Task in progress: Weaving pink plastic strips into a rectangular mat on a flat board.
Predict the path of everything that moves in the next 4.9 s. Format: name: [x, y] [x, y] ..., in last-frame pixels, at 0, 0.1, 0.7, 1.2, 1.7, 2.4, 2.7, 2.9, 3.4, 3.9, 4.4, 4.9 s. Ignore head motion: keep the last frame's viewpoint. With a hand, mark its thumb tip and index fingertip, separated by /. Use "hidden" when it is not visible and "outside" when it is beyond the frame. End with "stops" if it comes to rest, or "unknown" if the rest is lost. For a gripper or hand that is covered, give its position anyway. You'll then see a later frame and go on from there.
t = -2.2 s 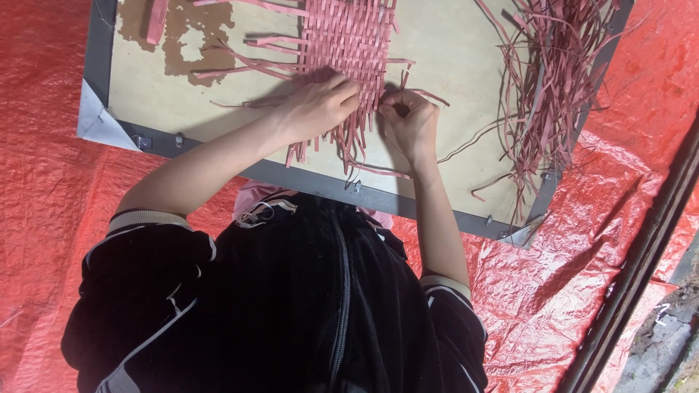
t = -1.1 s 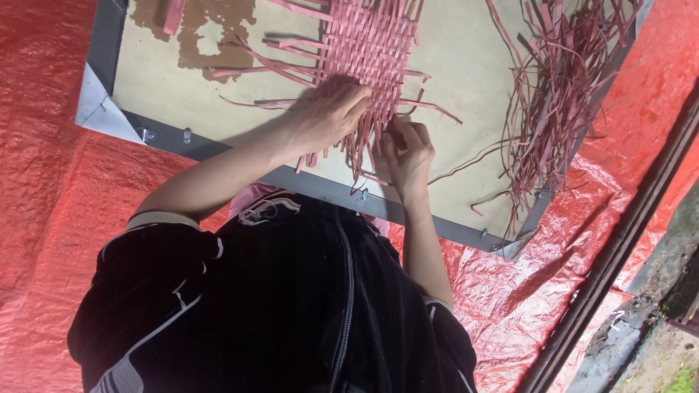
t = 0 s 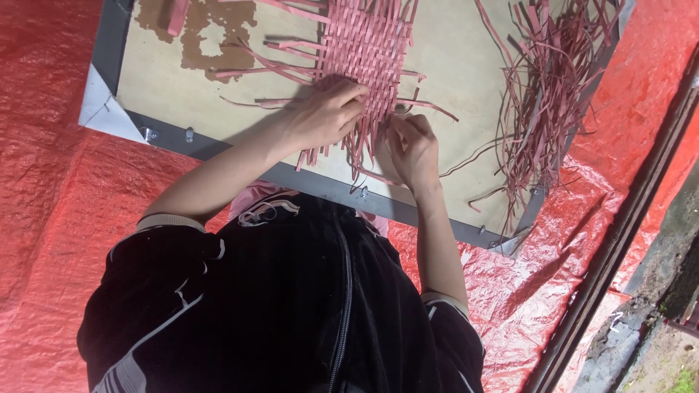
left hand: [355, 114]/[363, 107] [352, 107]/[365, 102] [337, 95]/[348, 93] [350, 129]/[362, 131] [357, 122]/[360, 121] [364, 102]/[366, 102] [361, 99]/[360, 102] [360, 97]/[361, 103] [359, 101]/[364, 101] [356, 99]/[358, 95] [351, 106]/[364, 101] [346, 125]/[355, 106]
right hand: [392, 127]/[388, 117] [387, 120]/[381, 109] [367, 119]/[368, 120] [379, 112]/[377, 116] [382, 113]/[378, 117] [381, 121]/[381, 115] [384, 120]/[378, 118] [384, 120]/[376, 119] [374, 118]/[369, 115] [365, 113]/[363, 114] [389, 114]/[385, 110] [386, 122]/[377, 106]

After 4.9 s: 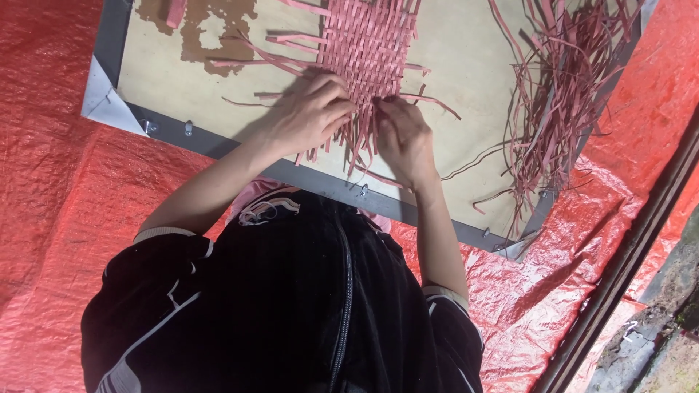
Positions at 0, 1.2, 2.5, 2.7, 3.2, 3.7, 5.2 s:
left hand: [347, 122]/[355, 103] [373, 117]/[367, 120] [341, 109]/[345, 104] [344, 111]/[340, 103] [325, 101]/[347, 102] [345, 107]/[374, 108] [374, 103]/[388, 82]
right hand: [385, 119]/[377, 103] [389, 113]/[391, 120] [379, 120]/[383, 109] [368, 112]/[371, 98] [374, 123]/[362, 109] [403, 132]/[399, 122] [409, 103]/[406, 88]

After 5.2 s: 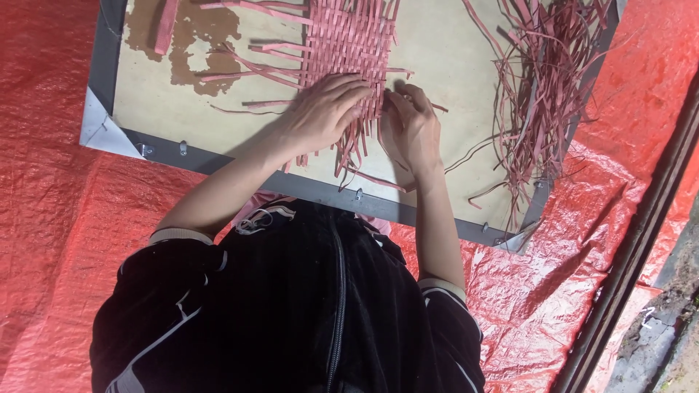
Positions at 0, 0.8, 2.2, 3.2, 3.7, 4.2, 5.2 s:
left hand: [358, 110]/[369, 88] [370, 126]/[372, 86] [367, 116]/[372, 74] [367, 116]/[378, 77] [368, 112]/[382, 71] [369, 110]/[381, 80] [367, 139]/[370, 114]
right hand: [393, 106]/[388, 92] [392, 106]/[385, 86] [379, 109]/[381, 78] [375, 110]/[377, 87] [369, 111]/[386, 86] [404, 110]/[409, 110] [378, 133]/[370, 116]

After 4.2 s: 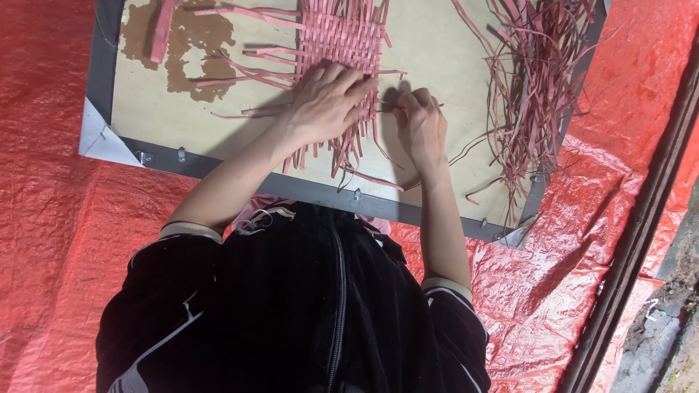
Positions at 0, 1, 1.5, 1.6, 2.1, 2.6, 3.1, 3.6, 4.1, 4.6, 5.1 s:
left hand: [364, 109]/[374, 80] [364, 139]/[365, 114] [361, 137]/[371, 108] [361, 137]/[370, 109] [360, 136]/[371, 108] [360, 133]/[368, 109] [368, 129]/[363, 108] [363, 106]/[364, 97] [363, 101]/[363, 98] [353, 114]/[353, 105] [347, 122]/[350, 108]
right hand: [399, 109]/[404, 108] [373, 131]/[365, 115] [368, 92]/[367, 92] [373, 93]/[371, 98] [381, 99]/[385, 104] [381, 95]/[379, 100] [374, 92]/[371, 95] [373, 100]/[369, 102] [369, 101]/[371, 103] [373, 103]/[370, 105] [371, 107]/[365, 108]

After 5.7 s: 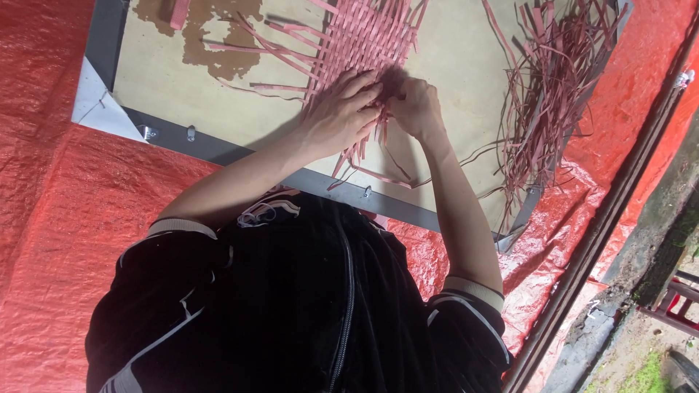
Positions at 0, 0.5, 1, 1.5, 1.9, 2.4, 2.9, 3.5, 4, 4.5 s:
right hand: [399, 107]/[411, 107] [391, 102]/[400, 108] [389, 103]/[390, 109] [389, 103]/[394, 104] [394, 109]/[394, 110] [401, 103]/[397, 111] [398, 101]/[396, 109] [399, 109]/[396, 103] [405, 103]/[401, 108] [399, 101]/[402, 109]

